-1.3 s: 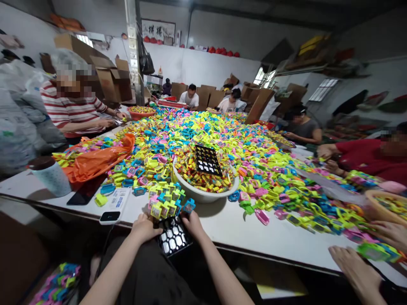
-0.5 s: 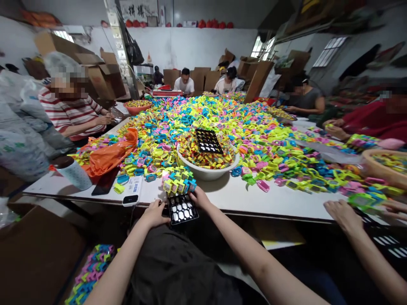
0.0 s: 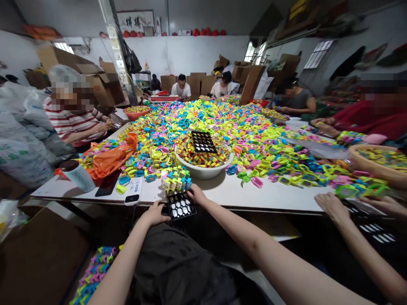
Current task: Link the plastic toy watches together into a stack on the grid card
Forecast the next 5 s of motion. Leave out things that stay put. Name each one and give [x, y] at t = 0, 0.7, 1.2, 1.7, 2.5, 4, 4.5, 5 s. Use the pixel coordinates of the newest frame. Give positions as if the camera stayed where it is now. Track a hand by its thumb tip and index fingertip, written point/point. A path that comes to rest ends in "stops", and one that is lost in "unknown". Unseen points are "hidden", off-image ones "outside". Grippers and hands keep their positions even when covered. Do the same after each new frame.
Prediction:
left hand: [170, 218]/[165, 204] [156, 190]/[156, 184] [173, 182]/[167, 172] [170, 184]/[159, 175] [172, 180]/[169, 171] [178, 217]/[180, 213] [163, 198]/[166, 192] unknown
right hand: [188, 191]/[184, 189] [196, 173]/[192, 172] [183, 175]/[177, 171] [177, 176]/[174, 173] [180, 175]/[176, 172] [198, 193]/[192, 188] [201, 197]/[194, 195] [188, 187]/[186, 186]

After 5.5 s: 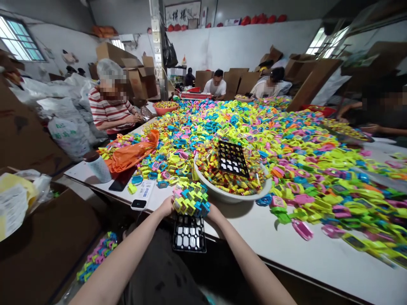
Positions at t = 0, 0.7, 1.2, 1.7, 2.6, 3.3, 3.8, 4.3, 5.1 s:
black plastic grid tray: [189, 232] [189, 232] [189, 232] [189, 232] [189, 232] [189, 232] [189, 232] [189, 232] [201, 231]
left hand: [181, 208]/[183, 200] [178, 209]/[182, 203] [176, 207]/[180, 204] [171, 210]/[177, 204] [178, 218]/[179, 212] [178, 216]/[180, 212] [180, 216]/[180, 210] [180, 217]/[180, 210] [177, 219]/[182, 219]
right hand: [197, 206]/[195, 204] [199, 208]/[197, 206] [201, 208]/[200, 209] [198, 207]/[197, 201] [198, 209]/[197, 203] [211, 220]/[209, 214] [214, 220]/[211, 214] [219, 225]/[214, 218] [188, 218]/[190, 220]

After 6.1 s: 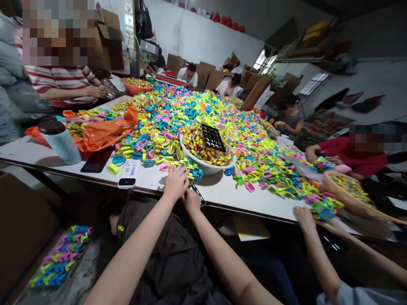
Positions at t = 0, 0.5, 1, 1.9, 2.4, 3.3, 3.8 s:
black plastic grid tray: [196, 195] [190, 198] [188, 201] [184, 205] [188, 210] [188, 189] [174, 160]
stack of colourful toy watches: [188, 172] [179, 172] [175, 173] [185, 179] [172, 178] [160, 163] [160, 163]
left hand: [187, 177]/[191, 171] [202, 164]/[196, 158] [199, 168]/[188, 159] [194, 165]/[183, 156] [202, 174]/[193, 162] [139, 170]/[151, 164] [130, 175]/[142, 168]
right hand: [183, 192]/[183, 192] [202, 205]/[195, 211] unknown

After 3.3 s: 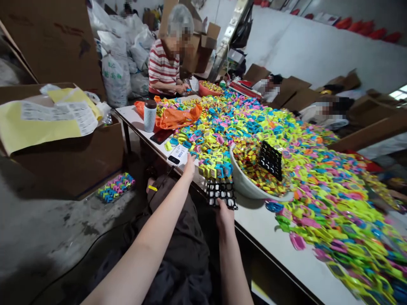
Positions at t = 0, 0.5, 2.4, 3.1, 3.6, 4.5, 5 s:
black plastic grid tray: [221, 193] [221, 160] [212, 185] [210, 192] stops
blue toy watch: hidden hidden hidden [189, 163] [197, 160] [192, 162] [190, 160]
left hand: [188, 154]/[197, 154] [179, 155]/[189, 155] unknown
right hand: [219, 197]/[221, 193] [220, 176]/[224, 164] [211, 191]/[213, 186] [210, 195]/[209, 199] [217, 210]/[219, 210] [217, 178]/[219, 174] [219, 183]/[221, 178]

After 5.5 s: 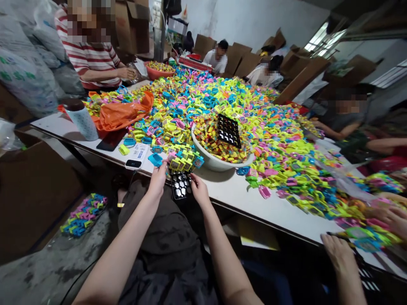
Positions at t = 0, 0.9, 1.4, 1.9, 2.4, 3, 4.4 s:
black plastic grid tray: [181, 184] [178, 185] [173, 184] [174, 182] [174, 181] [173, 183] [177, 185]
blue toy watch: [156, 160] [128, 199] [166, 170] [184, 151] [181, 152] [180, 152] [186, 153]
left hand: [166, 161]/[167, 161] [151, 202]/[150, 196] [166, 176]/[170, 166] [179, 157]/[183, 153] [177, 156]/[180, 154] [179, 156]/[182, 153] [178, 159]/[183, 153]
right hand: [192, 180]/[190, 174] [202, 197]/[196, 191] [185, 179]/[181, 170] [181, 174]/[178, 167] [182, 169]/[179, 163] [183, 168]/[182, 168] [186, 167]/[188, 164]

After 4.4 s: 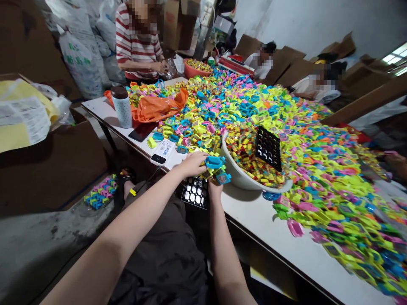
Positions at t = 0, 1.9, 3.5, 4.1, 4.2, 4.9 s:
stack of colourful toy watches: [211, 169] [223, 175] [202, 163] [205, 165] [204, 165] [202, 167]
blue toy watch: [214, 162] [228, 171] hidden hidden hidden hidden
left hand: [205, 166]/[211, 160] [218, 165]/[231, 162] unknown
right hand: [210, 175]/[211, 172] [218, 179]/[215, 176] [205, 175]/[206, 170] [208, 183]/[210, 178] [203, 182]/[208, 176] [199, 179]/[202, 173]

